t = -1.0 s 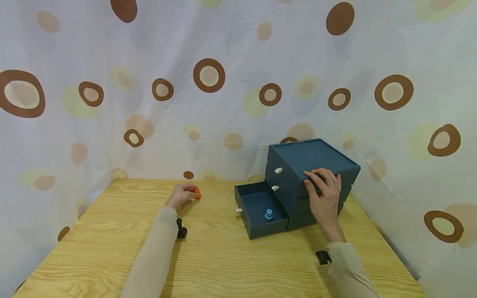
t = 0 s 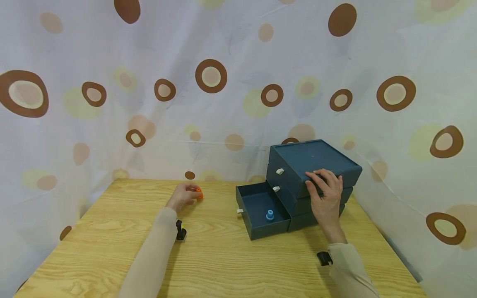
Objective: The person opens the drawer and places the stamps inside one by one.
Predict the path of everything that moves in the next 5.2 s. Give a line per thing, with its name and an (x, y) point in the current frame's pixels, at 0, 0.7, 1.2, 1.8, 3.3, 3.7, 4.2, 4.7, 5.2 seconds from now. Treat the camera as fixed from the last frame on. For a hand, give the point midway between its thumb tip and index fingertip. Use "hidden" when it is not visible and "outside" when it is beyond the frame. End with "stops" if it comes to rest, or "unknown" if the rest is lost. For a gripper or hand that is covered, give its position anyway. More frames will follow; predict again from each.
orange stamp: (199, 194) (204, 189) (208, 186) (216, 184) (242, 191) (250, 194) (253, 193) (257, 191) (261, 191)
left hand: (208, 189) (212, 186) (217, 183) (225, 180) (249, 187) (255, 189) (260, 189) (265, 187) (267, 187)

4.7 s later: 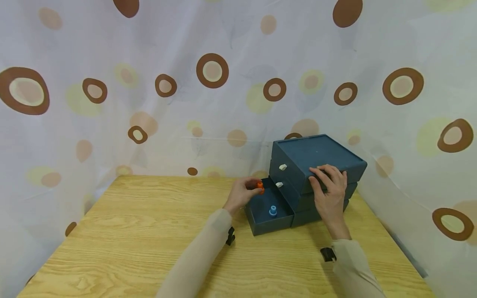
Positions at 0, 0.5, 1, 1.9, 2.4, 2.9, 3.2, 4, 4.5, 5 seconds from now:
orange stamp: (260, 187) (264, 187) (267, 190) (267, 198) (268, 198) (266, 205) stops
left hand: (268, 183) (269, 183) (273, 188) (273, 195) (273, 195) (274, 195) (273, 192) (263, 187) (254, 189) (251, 195)

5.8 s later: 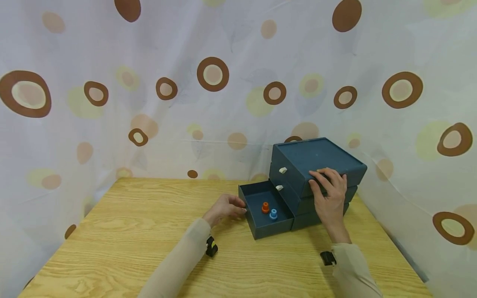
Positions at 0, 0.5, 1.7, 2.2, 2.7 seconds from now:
dark blue drawer with white handle: (266, 209) (271, 208) (280, 206) stops
left hand: (251, 207) (256, 204) (273, 201) (278, 198) (280, 199)

